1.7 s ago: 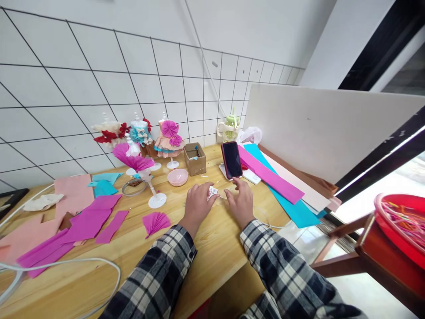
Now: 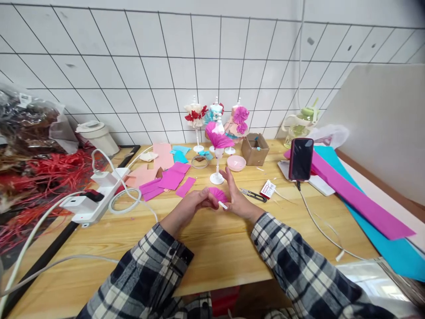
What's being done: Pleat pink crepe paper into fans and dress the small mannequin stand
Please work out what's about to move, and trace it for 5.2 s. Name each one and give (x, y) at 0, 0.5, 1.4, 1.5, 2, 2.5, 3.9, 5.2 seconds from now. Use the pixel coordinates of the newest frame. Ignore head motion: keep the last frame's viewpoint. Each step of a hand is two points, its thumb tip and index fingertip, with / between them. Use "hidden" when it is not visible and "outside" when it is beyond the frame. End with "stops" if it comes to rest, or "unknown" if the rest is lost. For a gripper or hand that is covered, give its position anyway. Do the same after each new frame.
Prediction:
small white strip of tape: (223, 206) (212, 197) (209, 191) (209, 192) (208, 194) hidden (213, 192) hidden
left hand: (206, 187)/(216, 204) (211, 194)/(210, 198) (210, 191)/(210, 192) (209, 192)/(210, 193) (206, 194)/(206, 197) (208, 196)/(208, 199) (211, 196)/(211, 197) (215, 191)/(212, 194)
right hand: (221, 209)/(226, 167) (219, 195)/(225, 169) (214, 192)/(212, 191) (214, 193)/(212, 191) (210, 197)/(208, 197) (212, 195)/(210, 195) (214, 191)/(213, 194) (232, 175)/(232, 180)

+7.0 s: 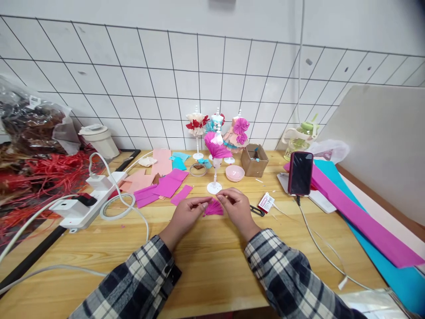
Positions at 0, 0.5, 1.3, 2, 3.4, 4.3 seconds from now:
pleated magenta crepe paper fan: (214, 208) (213, 208) (208, 210) (207, 215) (202, 222) (205, 212)
left hand: (208, 204)/(211, 199) (194, 192)/(195, 192) (208, 203)/(204, 203) (208, 204)/(206, 202) (205, 208)/(203, 209) (200, 205)/(207, 199)
right hand: (218, 196)/(215, 196) (211, 209)/(212, 182) (208, 206)/(218, 178) (216, 204)/(210, 197) (217, 205)/(205, 203) (220, 204)/(207, 195)

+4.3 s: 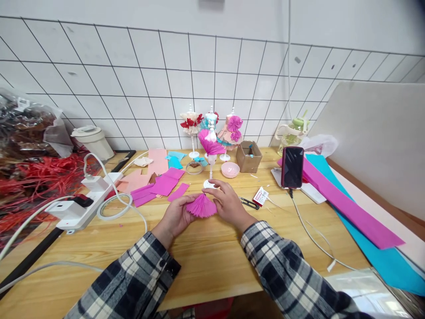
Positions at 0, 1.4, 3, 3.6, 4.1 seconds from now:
pleated magenta crepe paper fan: (201, 206) (204, 195) (208, 187) (216, 182) (218, 184)
small white mannequin stand with magenta bodice: (212, 157) (212, 157) (195, 205) (201, 203) (205, 207)
left hand: (196, 200)/(203, 195) (200, 198)/(200, 196) (204, 198)/(209, 194) (201, 184)/(208, 199) (206, 187)/(212, 199)
right hand: (216, 199)/(203, 191) (207, 199)/(208, 199) (209, 192)/(208, 192) (209, 192)/(211, 196) (212, 189)/(212, 193)

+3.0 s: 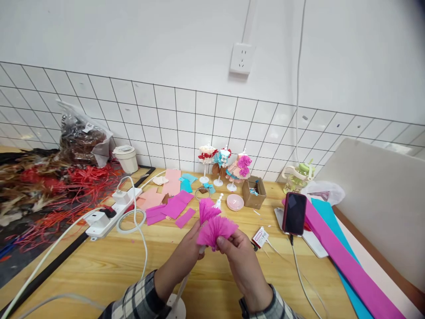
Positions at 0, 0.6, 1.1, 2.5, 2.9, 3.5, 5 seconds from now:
pleated magenta crepe paper fan: (216, 231) (223, 225) (225, 227) (223, 230) (221, 233) (222, 234) (216, 229)
small white mannequin stand with magenta bodice: (203, 243) (209, 243) (212, 247) (215, 250) (213, 246) (209, 240) (208, 240)
left hand: (211, 237)/(215, 233) (211, 226)/(215, 238) (215, 230)/(217, 238) (214, 244)/(222, 252) (219, 251)/(222, 249) (208, 245)/(214, 217) (210, 242)/(207, 224)
right hand: (217, 238)/(216, 235) (217, 237)/(217, 237) (219, 235)/(219, 234) (220, 234)/(227, 239) (212, 261)/(212, 240) (215, 247)/(241, 217) (222, 251)/(238, 227)

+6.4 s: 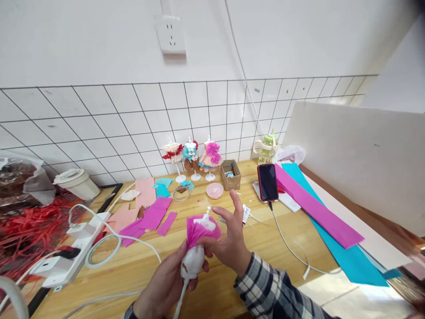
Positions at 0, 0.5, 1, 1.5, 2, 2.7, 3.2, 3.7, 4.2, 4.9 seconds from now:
pleated magenta crepe paper fan: (201, 232) (194, 227) (194, 228) (195, 231) (196, 232) (197, 233) (167, 229) (161, 231) (155, 234) (175, 244)
small white mannequin stand with magenta bodice: (195, 254) (192, 249) (192, 250) (195, 253) (194, 257) (198, 256) (173, 242) (171, 244) (173, 252) (180, 251)
left hand: (189, 241)/(204, 249) (187, 243)/(197, 235) (188, 243)/(195, 232) (189, 244)/(201, 243) (190, 245)/(203, 253) (192, 246)/(209, 256) (176, 248)/(188, 241) (173, 252)/(186, 251) (158, 251)/(183, 245) (176, 253)/(189, 248)
right hand: (198, 238)/(213, 212) (204, 229)/(213, 232) (195, 236)/(194, 237) (202, 234)/(205, 227) (197, 236)/(203, 214) (204, 230)/(210, 209) (202, 251)/(200, 246) (208, 241)/(202, 246) (184, 247)/(183, 247) (188, 247)/(186, 244)

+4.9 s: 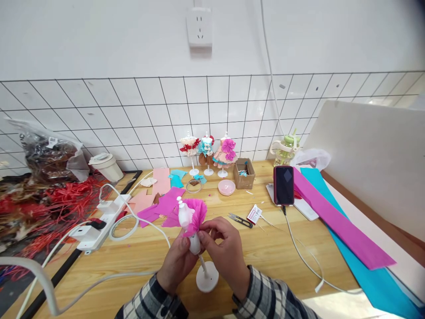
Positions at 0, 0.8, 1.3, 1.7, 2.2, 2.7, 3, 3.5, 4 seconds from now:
pleated magenta crepe paper fan: (189, 230) (189, 228) (192, 232) (191, 234) (186, 221) (197, 218) (203, 216) (205, 218) (197, 213)
small white mannequin stand with magenta bodice: (193, 237) (192, 239) (194, 241) (194, 243) (193, 233) (198, 236) (200, 237) (202, 236) (198, 233)
left hand: (190, 238)/(201, 236) (188, 235)/(199, 232) (189, 239)/(198, 239) (188, 242)/(199, 236) (187, 226)/(199, 224) (193, 225)/(205, 231) (197, 224)/(208, 232) (214, 246)/(213, 235) (194, 220)/(206, 227)
right hand: (201, 235)/(199, 231) (201, 240)/(199, 239) (204, 236)/(199, 236) (202, 238)/(200, 239) (199, 237)/(208, 241) (207, 230)/(208, 228) (213, 228)/(206, 221) (210, 228)/(214, 223) (214, 227)/(209, 220)

